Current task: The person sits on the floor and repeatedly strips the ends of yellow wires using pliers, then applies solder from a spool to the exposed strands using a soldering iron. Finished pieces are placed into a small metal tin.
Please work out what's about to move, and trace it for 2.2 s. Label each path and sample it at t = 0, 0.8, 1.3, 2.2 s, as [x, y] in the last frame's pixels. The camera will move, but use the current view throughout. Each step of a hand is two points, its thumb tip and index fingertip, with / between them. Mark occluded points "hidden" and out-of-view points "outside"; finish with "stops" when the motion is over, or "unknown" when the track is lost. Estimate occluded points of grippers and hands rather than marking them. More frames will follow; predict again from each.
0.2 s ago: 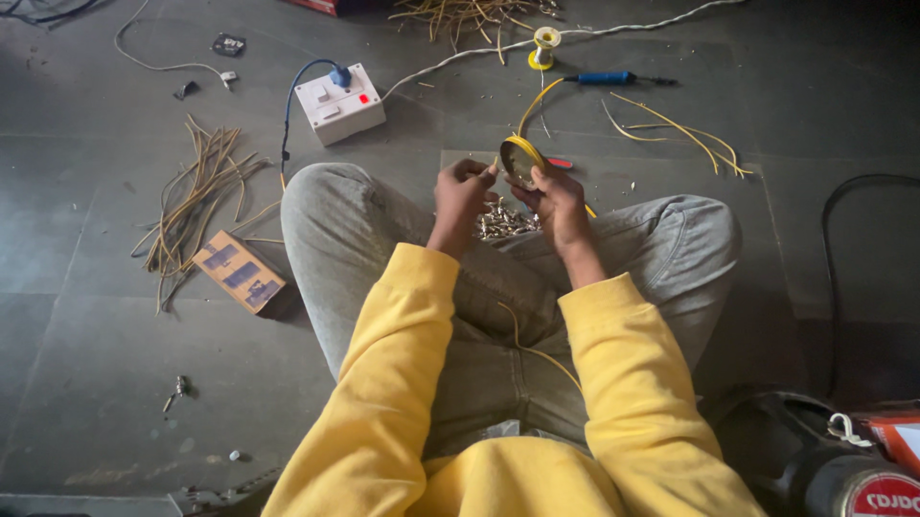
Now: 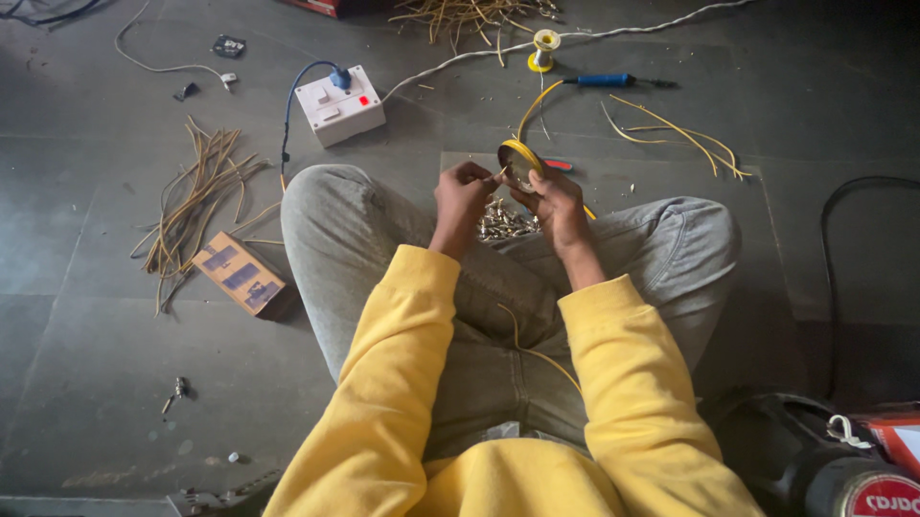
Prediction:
right hand: [539, 174]/[519, 157] [532, 175]/[517, 157] [530, 176]/[515, 160] [553, 159]/[533, 145]

